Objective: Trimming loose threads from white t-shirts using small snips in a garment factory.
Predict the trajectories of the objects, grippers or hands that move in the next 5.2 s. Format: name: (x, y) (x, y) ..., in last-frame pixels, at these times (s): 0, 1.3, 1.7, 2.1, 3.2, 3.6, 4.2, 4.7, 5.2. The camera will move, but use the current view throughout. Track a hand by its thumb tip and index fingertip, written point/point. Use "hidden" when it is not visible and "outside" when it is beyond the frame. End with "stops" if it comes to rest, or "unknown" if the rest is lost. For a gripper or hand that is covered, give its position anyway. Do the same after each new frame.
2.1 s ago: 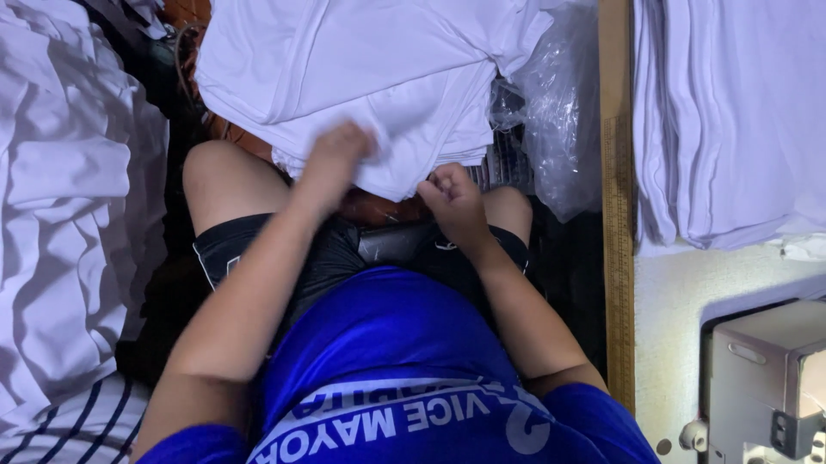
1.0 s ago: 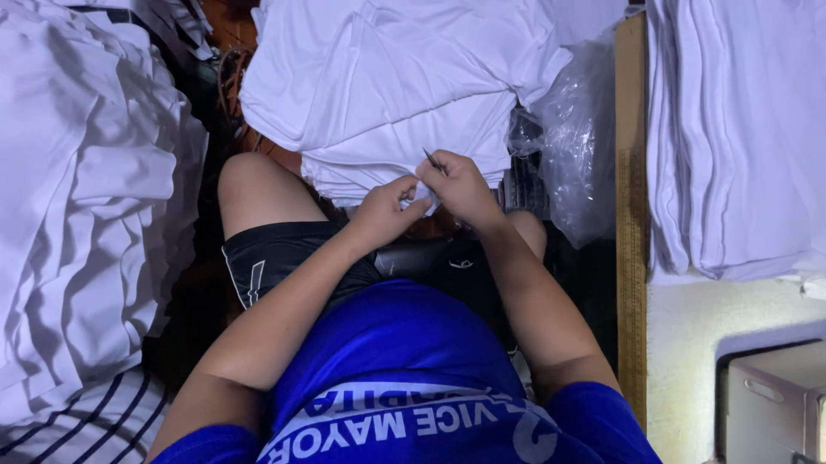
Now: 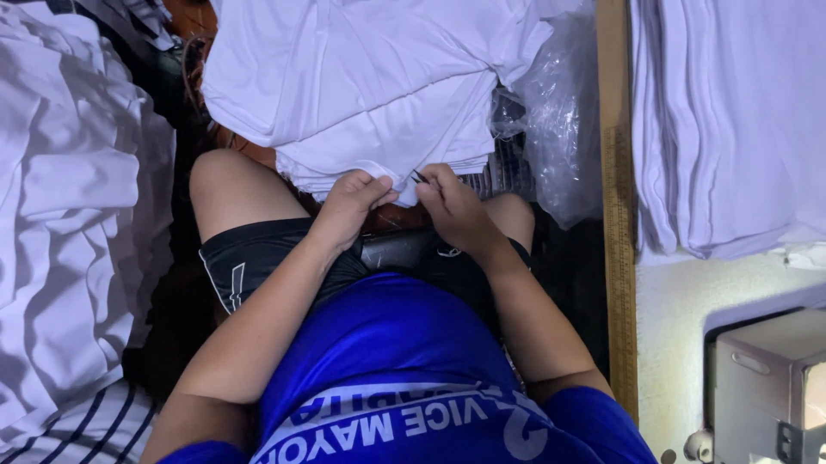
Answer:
small thread snips: (422, 179) (415, 188) (418, 221) (414, 191) (409, 189) (407, 186) (412, 189) (407, 183) (435, 194)
white t-shirt: (403, 131) (401, 131) (401, 133) (400, 132) (398, 130) (396, 129) (397, 130) (395, 130) (402, 100)
left hand: (393, 175)/(393, 181) (394, 185)/(400, 194) (394, 181)/(399, 182) (389, 184)/(396, 181) (384, 184)/(393, 179) (388, 186)/(396, 183) (383, 187)/(392, 185) (384, 186)/(394, 185) (364, 107)/(358, 123)
right hand: (421, 181)/(419, 178) (399, 188)/(401, 174) (399, 227)/(406, 221) (405, 201)/(415, 186) (400, 195)/(406, 180) (400, 191)/(404, 182) (403, 196)/(409, 187) (405, 184)/(408, 181) (417, 188)/(431, 195)

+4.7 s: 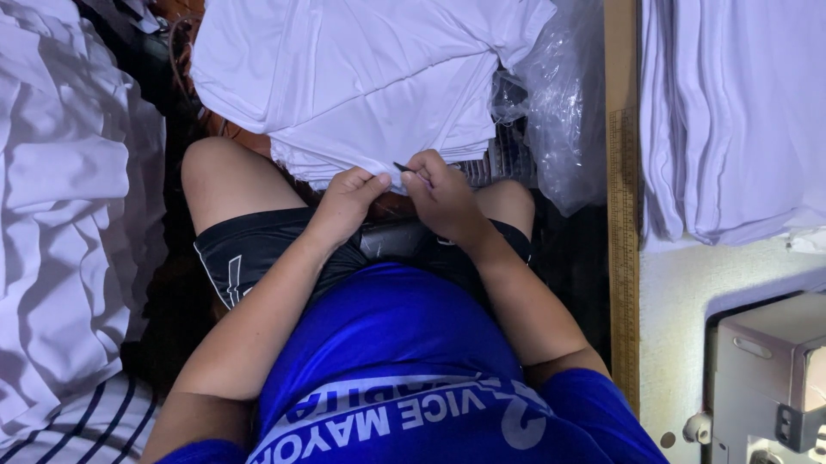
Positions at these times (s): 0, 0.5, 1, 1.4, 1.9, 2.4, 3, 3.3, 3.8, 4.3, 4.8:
small thread snips: (409, 171) (438, 182) (401, 176) (422, 204) (424, 172) (425, 144) (420, 174) (436, 154) (425, 171) (425, 168) (397, 183)
white t-shirt: (396, 116) (404, 84) (392, 36) hidden hidden hidden hidden hidden hidden hidden hidden
white t-shirt: hidden (403, 148) (404, 109) (371, 58) (390, 36) (390, 36) (390, 36) (390, 36) (390, 36) (390, 36) hidden
white t-shirt: hidden hidden hidden (400, 130) (399, 121) (401, 109) (406, 113) (405, 115) (401, 115) (402, 113) (380, 51)
left hand: (385, 175)/(395, 173) (365, 92)/(358, 108) (375, 139)/(369, 156) (279, 28)/(281, 13) (375, 191)/(382, 186) (420, 179)/(417, 170) (402, 165)/(402, 178) (401, 164)/(402, 176) (401, 166)/(405, 175) (401, 169)/(403, 179) (304, 63)/(314, 48)
right hand: (408, 172)/(410, 169) (420, 177)/(434, 183) (395, 176)/(390, 172) (414, 212)/(416, 208) (410, 168)/(411, 173) (413, 145)/(409, 153) (419, 164)/(411, 160) (430, 157)/(426, 149) (418, 179)/(422, 166) (423, 172)/(425, 168) (392, 194)/(404, 185)

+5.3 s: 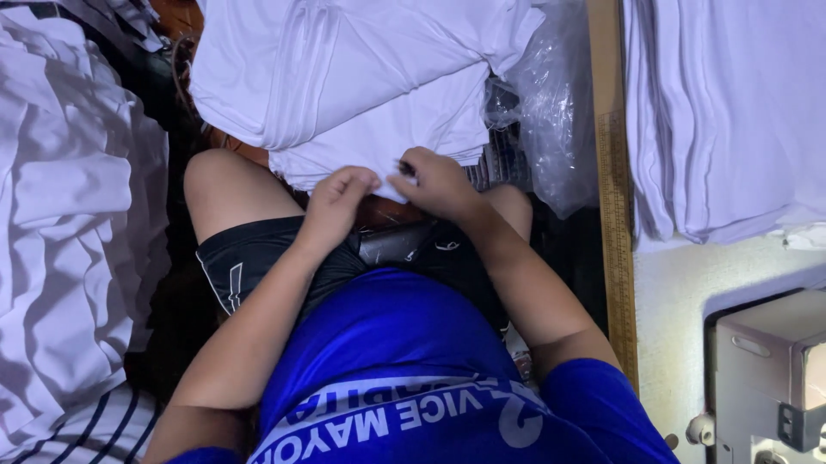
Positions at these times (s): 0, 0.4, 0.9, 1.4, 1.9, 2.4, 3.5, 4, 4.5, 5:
small thread snips: (407, 169) (407, 174) (409, 137) (411, 181) (427, 179) (411, 177) (412, 152) (432, 173) (436, 170) (418, 177)
white t-shirt: (394, 129) (393, 129) (388, 130) (396, 125) (396, 127) (393, 125) (383, 55) stops
left hand: (365, 177)/(375, 180) (335, 173)/(347, 175) (397, 162)/(400, 177) (399, 172)/(400, 181) (395, 169)/(401, 168) (392, 175)/(399, 177) (402, 190)/(403, 177) (398, 175)/(396, 189) stops
right hand: (394, 177)/(402, 173) (396, 175)/(397, 180) (396, 139)/(392, 146) (413, 177)/(409, 175) (422, 183)/(424, 171) (406, 182)/(411, 171) (401, 164)/(406, 171) (415, 173)/(413, 158) (423, 170)/(421, 169) (409, 184)/(417, 173)

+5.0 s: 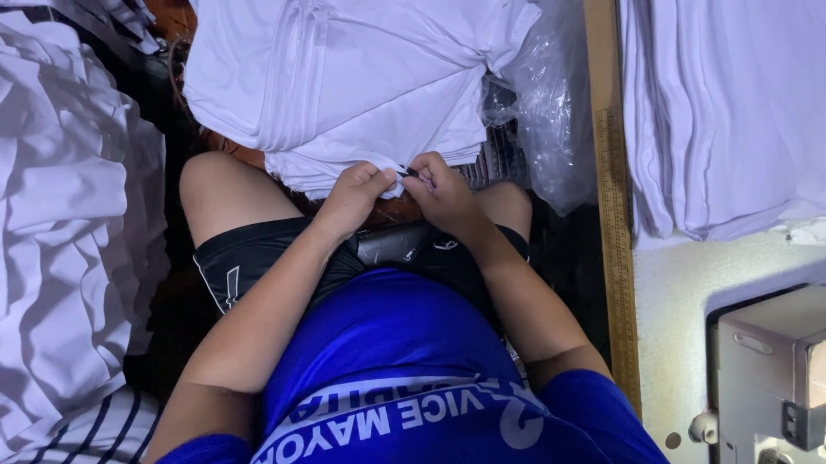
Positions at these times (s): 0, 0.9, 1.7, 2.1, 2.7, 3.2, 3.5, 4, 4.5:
small thread snips: (414, 174) (433, 180) (441, 155) (434, 162) (396, 188) (408, 147) (420, 145) (406, 175) (385, 184)
white t-shirt: (394, 124) (400, 119) (405, 108) (401, 117) (377, 62) (380, 58) (380, 58) (380, 58) hidden
white t-shirt: hidden hidden hidden hidden (398, 133) (392, 128) (392, 125) (391, 129) (374, 69)
left hand: (393, 171)/(395, 182) (393, 159)/(389, 176) (386, 139)/(376, 156) (388, 155)/(380, 174) (298, 74)/(276, 52) (395, 185)/(397, 167) (391, 160)/(392, 178) (388, 170)/(383, 189) (321, 38)/(321, 24)
right hand: (405, 181)/(412, 170) (408, 183)/(423, 158) (422, 159)/(420, 137) (416, 164)/(414, 169) (389, 200)/(402, 191) (396, 155)/(397, 166) (400, 144)/(392, 144) (402, 170)/(395, 165) (388, 193)/(392, 186)

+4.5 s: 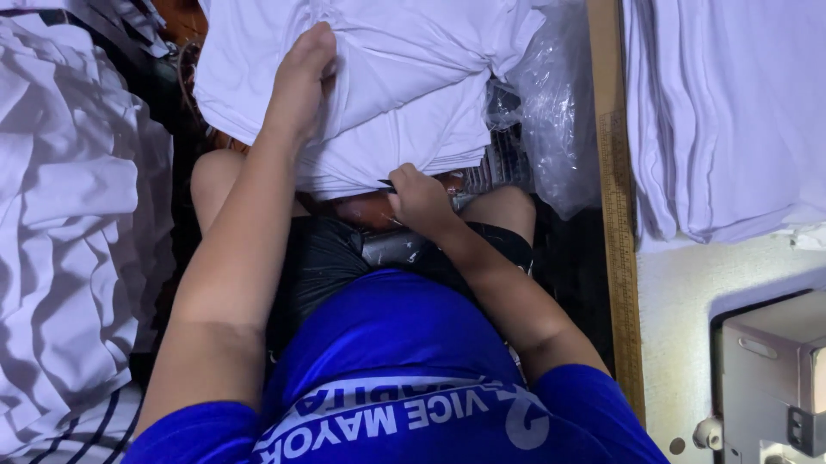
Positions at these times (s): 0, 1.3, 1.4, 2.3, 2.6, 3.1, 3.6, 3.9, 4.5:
small thread snips: (390, 184) (413, 142) (408, 140) (431, 172) (422, 186) (414, 184) (421, 186) (410, 182) (421, 180)
left hand: (329, 40)/(329, 27) (406, 193)/(397, 181) (401, 177)/(397, 182) (397, 174)/(395, 183) (396, 178)/(398, 183) (397, 182)/(399, 192) stops
right hand: (392, 193)/(397, 186) (399, 153)/(399, 162) (396, 152)/(393, 163) (418, 178)/(421, 168) (416, 193)/(421, 177) (406, 190)/(410, 182) (411, 194)/(415, 182) (403, 188)/(409, 177) (406, 187)/(415, 172)

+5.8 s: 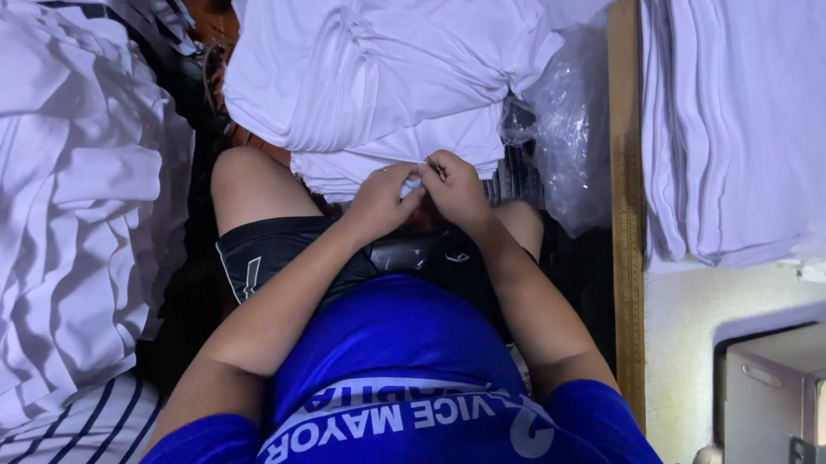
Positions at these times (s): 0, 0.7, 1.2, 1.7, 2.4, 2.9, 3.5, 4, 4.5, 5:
small thread snips: (436, 169) (452, 164) (423, 174) (423, 175) (438, 180) (413, 178) (425, 148) (417, 172) (429, 171) (415, 172)
white t-shirt: (419, 142) (421, 142) (422, 136) (417, 140) (422, 129) (414, 85) stops
left hand: (420, 192)/(420, 175) (406, 158)/(404, 173) (403, 159)/(405, 167) (393, 155)/(395, 163) (388, 133)/(390, 135) (347, 126)/(352, 123) (399, 165)/(400, 176) (401, 167)/(395, 180) stops
right hand: (423, 168)/(424, 174) (437, 158)/(433, 156) (415, 171)/(413, 169) (416, 180)/(421, 170) (427, 180)/(435, 174) (404, 181)/(404, 186) (415, 150)/(407, 154) (415, 171)/(410, 170) (425, 176)/(428, 168) (412, 174)/(414, 169)

